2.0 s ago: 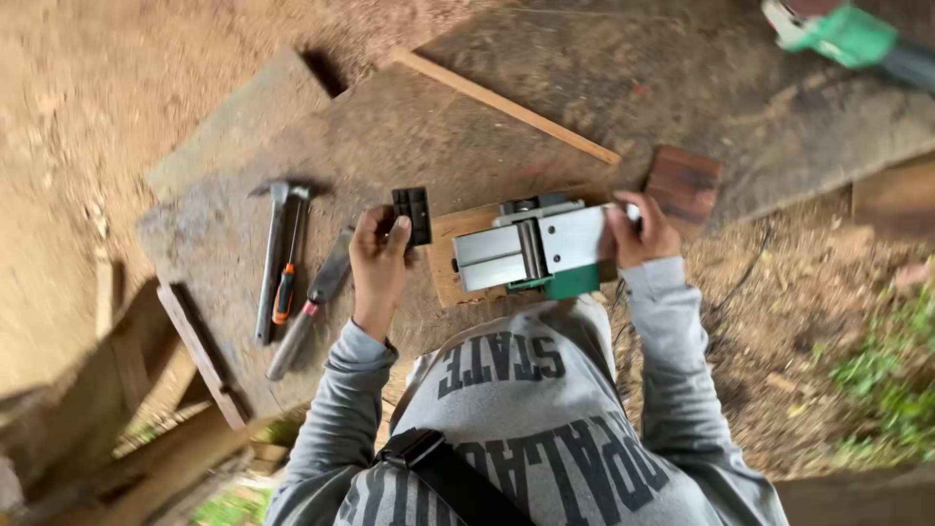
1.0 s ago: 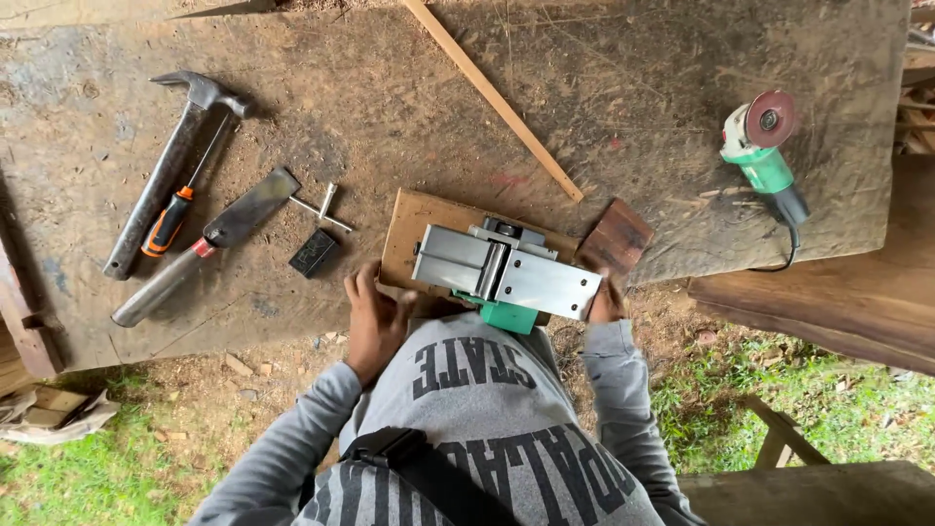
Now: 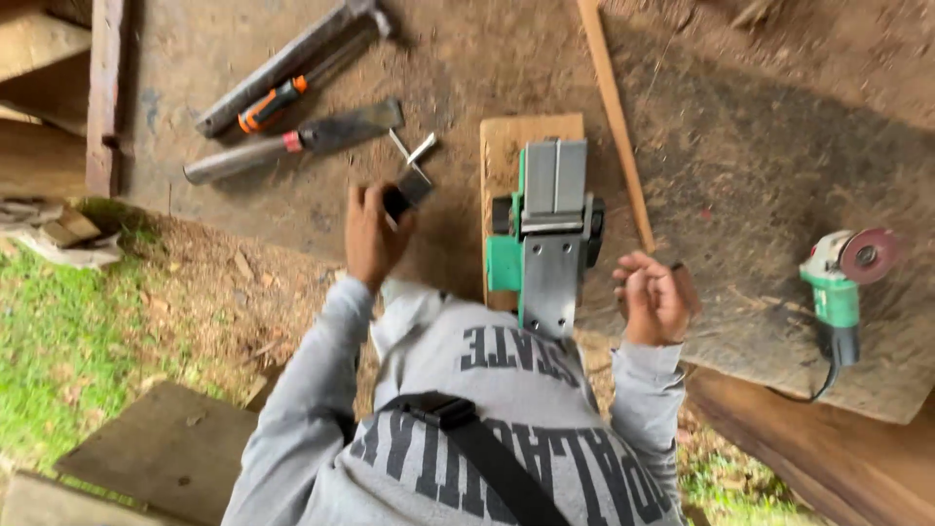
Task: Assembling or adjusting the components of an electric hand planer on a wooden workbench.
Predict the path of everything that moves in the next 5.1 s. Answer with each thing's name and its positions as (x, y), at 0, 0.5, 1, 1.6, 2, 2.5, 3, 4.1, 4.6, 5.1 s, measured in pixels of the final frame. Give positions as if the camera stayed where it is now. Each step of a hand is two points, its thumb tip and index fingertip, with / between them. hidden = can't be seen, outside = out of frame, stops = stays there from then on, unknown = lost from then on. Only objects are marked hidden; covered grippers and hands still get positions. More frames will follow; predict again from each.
small black plastic blade gauge: (408, 191) (534, 279) (553, 264) (550, 254) (563, 259) (598, 276) (603, 279) (625, 283) (638, 285) (635, 291)
left hand: (414, 216)/(394, 188) (516, 300)/(523, 265) (526, 293)/(529, 247) (528, 285)/(518, 236) (539, 293)/(529, 246) (595, 315)/(573, 293) (599, 315)/(573, 303) (577, 299)/(570, 303) (576, 295)/(570, 301) (579, 299)/(563, 311)
right hand: (635, 279)/(636, 262) (534, 285)/(541, 246) (589, 290)/(599, 237) (587, 278)/(594, 237) (595, 275)/(589, 242) (593, 255)/(572, 253) (595, 255)/(578, 257) (621, 263)/(615, 239) (627, 273)/(627, 240) (614, 266)/(620, 232)

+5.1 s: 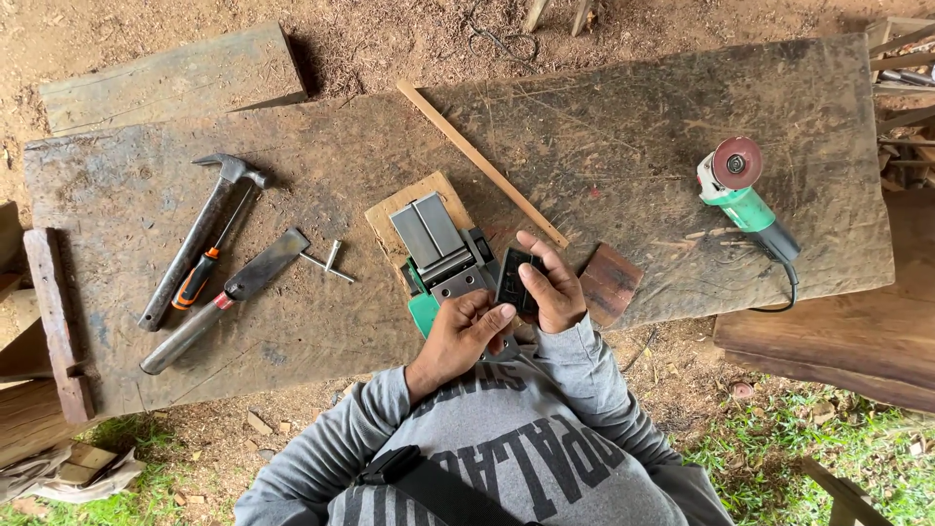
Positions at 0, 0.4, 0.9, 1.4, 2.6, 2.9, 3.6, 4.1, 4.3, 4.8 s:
small black plastic blade gauge: (519, 282) (516, 285) (520, 284) (516, 289) (458, 331) (449, 336) (464, 338) (414, 333) (419, 329) (426, 321)
dark reddish-brown wood square: (609, 282) (609, 282) (609, 282) (609, 282) (535, 317) (509, 307) (621, 253) stops
wood-handled saw with red collar: (225, 300) (225, 300) (225, 300) (225, 300) (225, 300) (225, 300) (225, 300) (249, 285) (258, 281) (267, 299)
left hand: (507, 308)/(504, 325) (510, 307)/(513, 325) (516, 305)/(514, 320) (512, 303)/(504, 295) (452, 328)/(456, 316) (445, 330)/(450, 317) (449, 329)/(467, 312) (304, 271)/(288, 247) (312, 266)/(297, 242) (310, 272)/(301, 259)
right hand: (528, 268)/(523, 237) (521, 267)/(507, 255) (525, 266)/(513, 252) (574, 280)/(587, 265) (557, 328)/(583, 298) (527, 319)/(542, 292) (445, 388)/(455, 321) (434, 351)/(413, 334) (433, 346)/(416, 325) (430, 338)/(423, 316)

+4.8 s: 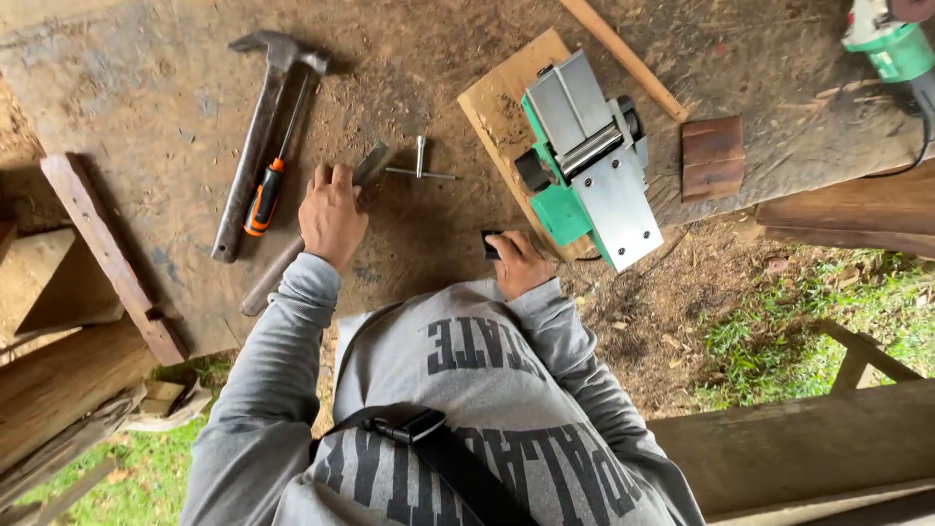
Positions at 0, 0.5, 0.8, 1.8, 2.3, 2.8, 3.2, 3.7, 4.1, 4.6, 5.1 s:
wood-handled saw with red collar: (314, 231) (332, 284) (354, 276) (377, 260) (373, 267) (377, 266) (376, 265) (364, 269) (379, 264) (376, 263) (364, 267)
left hand: (356, 196)/(345, 181) (411, 240)/(399, 239) (432, 258)/(429, 251) (467, 247)/(445, 251) (469, 258)/(448, 254) (466, 247)/(445, 252) (467, 254)/(447, 255) (469, 264)/(461, 252) (468, 251)/(445, 259) (469, 253)/(447, 255) (467, 263)/(455, 257)
right hand: (496, 262)/(489, 240) (499, 260)/(490, 237) (480, 258)/(492, 238) (482, 264)/(502, 248) stops

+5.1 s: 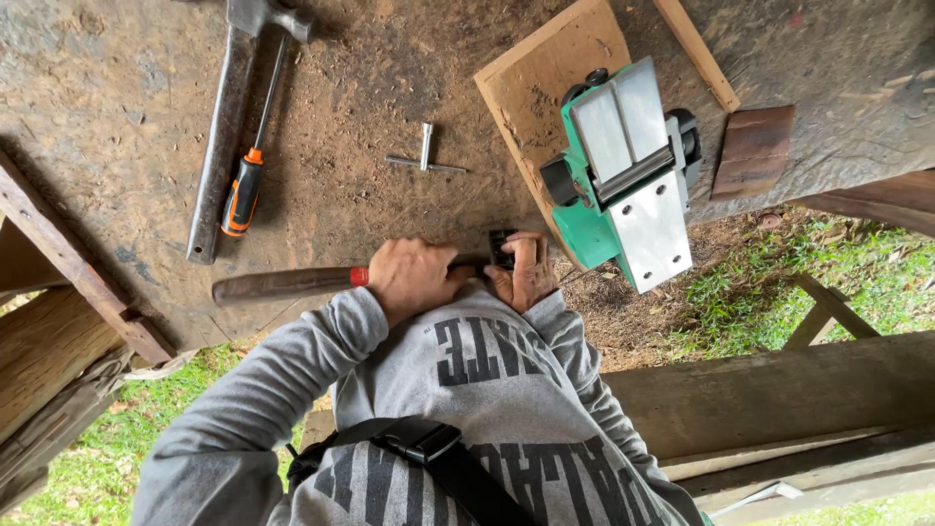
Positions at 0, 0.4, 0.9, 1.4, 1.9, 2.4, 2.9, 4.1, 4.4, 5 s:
small black plastic blade gauge: (501, 245) (502, 250) (505, 248) (501, 243) (501, 246) (507, 243) (500, 250) (510, 248) (513, 247) (507, 264)
wood-handled saw with red collar: (356, 276) (370, 260) (367, 265) (354, 269) (368, 253) (332, 291) (323, 313) stops
left hand: (469, 269)/(455, 256) (472, 245)/(445, 244) (474, 257)/(448, 254) (470, 269)/(446, 260) (468, 245)/(442, 246) (434, 249)/(410, 246) stops
right hand: (487, 268)/(510, 245) (486, 270)/(509, 248) (489, 269)/(512, 247) (487, 268)/(510, 244) (485, 268)/(511, 243) (523, 265)/(518, 241) (515, 267)/(514, 248) (525, 269)/(518, 257) (527, 269)/(522, 261) (518, 265)/(524, 238)

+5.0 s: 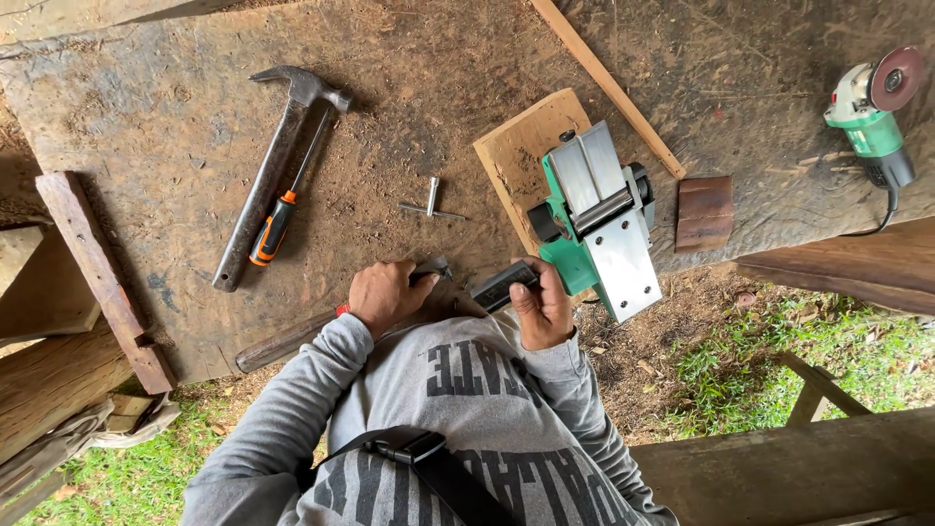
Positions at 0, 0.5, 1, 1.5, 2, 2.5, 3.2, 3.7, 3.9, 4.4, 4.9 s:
green and silver electric planer: (598, 222) (598, 222) (598, 222) (598, 222) (598, 222) (598, 222) (598, 222) (543, 235) (541, 233) (626, 292) (558, 292)
small black plastic blade gauge: (504, 286) (504, 283) (498, 289) (475, 286) (539, 297) (614, 284) (569, 306) (545, 104) (570, 117) (685, 249) (725, 311)
wood-handled saw with red collar: (342, 311) (345, 309) (347, 308) (345, 306) (341, 314) (346, 320) (473, 364) stops
left hand: (434, 278)/(410, 279) (436, 275)/(412, 276) (438, 274)/(414, 276) (437, 272)/(411, 273) (435, 279)/(410, 271) (425, 264)/(406, 262) (565, 339)/(558, 292) (528, 144)/(522, 127) (550, 128)/(558, 131) (643, 330)/(666, 279) (665, 343)/(703, 327)
right hand: (514, 287)/(519, 265) (502, 291)/(524, 260) (500, 296)/(522, 263) (489, 311)/(500, 259) (540, 314)/(554, 278) (637, 297)/(640, 276) (582, 295)/(580, 276) (577, 330)/(599, 294) (566, 309)/(557, 284) (683, 296)/(688, 277) (645, 250)/(634, 235)

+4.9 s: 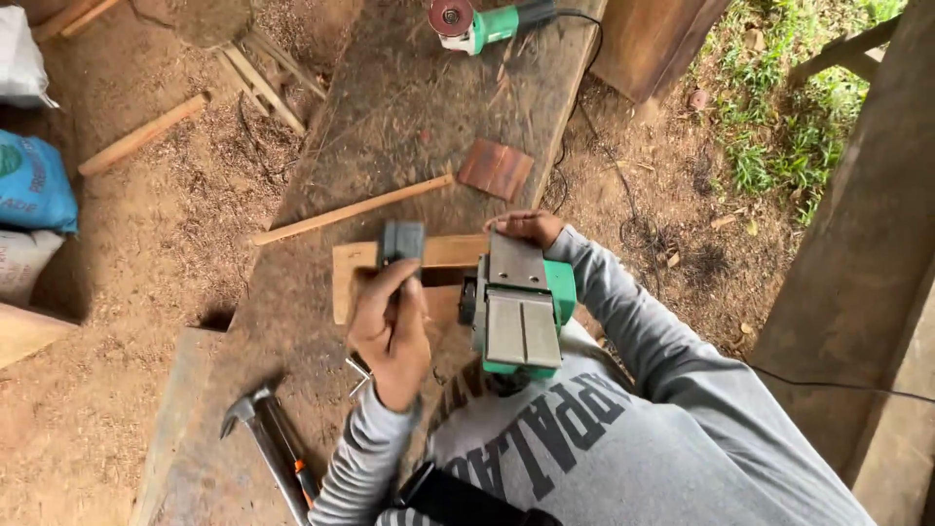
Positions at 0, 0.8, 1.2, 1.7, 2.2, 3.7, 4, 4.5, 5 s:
green and silver electric planer: (519, 304) (516, 290) (516, 287) (515, 283) (516, 288) (498, 309) (496, 312) (493, 320) (491, 322)
small black plastic blade gauge: (402, 245) (452, 243) (459, 242) (459, 241) (451, 241) (490, 262) (490, 266) (487, 274) (487, 275)
left hand: (420, 291)/(406, 265) (478, 314)/(470, 266) (477, 308)/(471, 265) (480, 311)/(470, 265) (474, 309)/(466, 267) (471, 253)/(476, 247) (471, 256)/(477, 253) (470, 261)/(474, 263) (469, 262)/(473, 263)
right hand: (499, 225)/(488, 227) (492, 220)/(476, 229) (493, 219)/(484, 230) (494, 215)/(483, 220) (496, 228)/(479, 223) (482, 239)/(468, 232) (476, 233)/(459, 231) (471, 235)/(461, 237) (470, 238)/(461, 240)

